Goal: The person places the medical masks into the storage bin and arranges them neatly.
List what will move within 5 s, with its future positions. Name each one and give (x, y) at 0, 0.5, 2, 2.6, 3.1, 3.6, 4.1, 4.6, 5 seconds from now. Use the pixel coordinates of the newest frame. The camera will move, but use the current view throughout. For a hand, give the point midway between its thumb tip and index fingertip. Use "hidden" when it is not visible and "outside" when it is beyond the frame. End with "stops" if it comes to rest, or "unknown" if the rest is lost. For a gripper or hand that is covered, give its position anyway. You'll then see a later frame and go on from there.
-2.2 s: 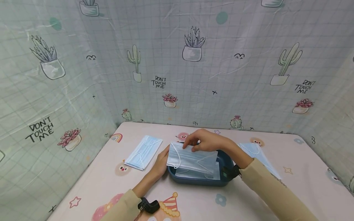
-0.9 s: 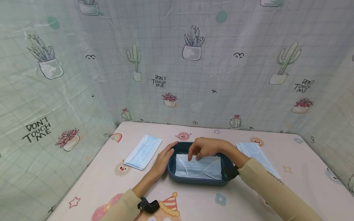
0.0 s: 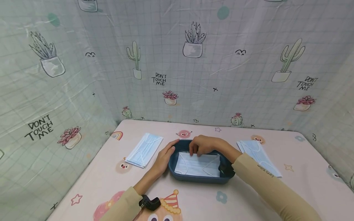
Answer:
right hand: (194, 157) (192, 157) (212, 149) (216, 147) (221, 144) (230, 141) (239, 140) (244, 140) (242, 141)

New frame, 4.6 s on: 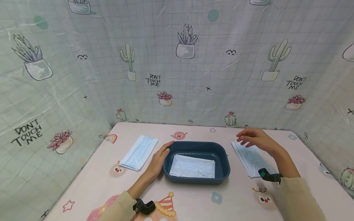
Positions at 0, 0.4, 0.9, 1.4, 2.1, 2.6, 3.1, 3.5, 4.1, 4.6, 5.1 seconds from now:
right hand: (238, 138) (236, 139) (232, 144) (230, 145) (230, 147) (229, 149) (232, 145) (237, 145) (246, 145) (249, 146) (251, 147)

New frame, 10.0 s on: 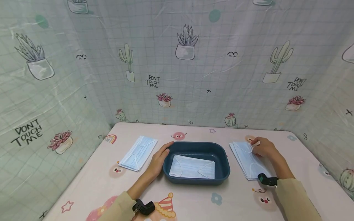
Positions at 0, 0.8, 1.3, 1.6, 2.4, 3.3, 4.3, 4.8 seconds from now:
light blue medical mask: (251, 160) (251, 161) (253, 160) (252, 160) (250, 155) (248, 154) (248, 151) (246, 153)
right hand: (254, 149) (254, 146) (253, 149) (253, 148) (253, 144) (250, 143) (249, 138) (245, 139)

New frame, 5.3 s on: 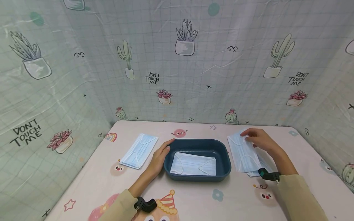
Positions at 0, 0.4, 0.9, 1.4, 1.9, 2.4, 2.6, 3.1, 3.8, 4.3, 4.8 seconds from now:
light blue medical mask: (244, 152) (243, 154) (240, 156) (239, 156) (240, 154) (239, 155) (239, 155) (237, 154) (236, 150) (235, 144) (230, 133)
right hand: (242, 137) (240, 138) (235, 141) (233, 142) (233, 140) (232, 140) (231, 140) (230, 140) (232, 137) (234, 131) (230, 123)

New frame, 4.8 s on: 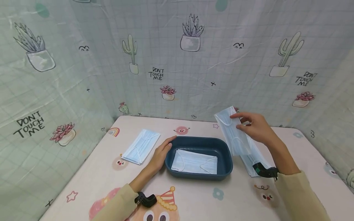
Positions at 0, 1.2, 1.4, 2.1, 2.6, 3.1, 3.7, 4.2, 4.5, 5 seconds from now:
light blue medical mask: (233, 132) (210, 132) (206, 136) (198, 156) (195, 163) stops
right hand: (234, 122) (205, 121) (201, 126) (191, 147) (188, 156) (189, 160) (192, 157) (191, 156) (190, 153) (196, 143)

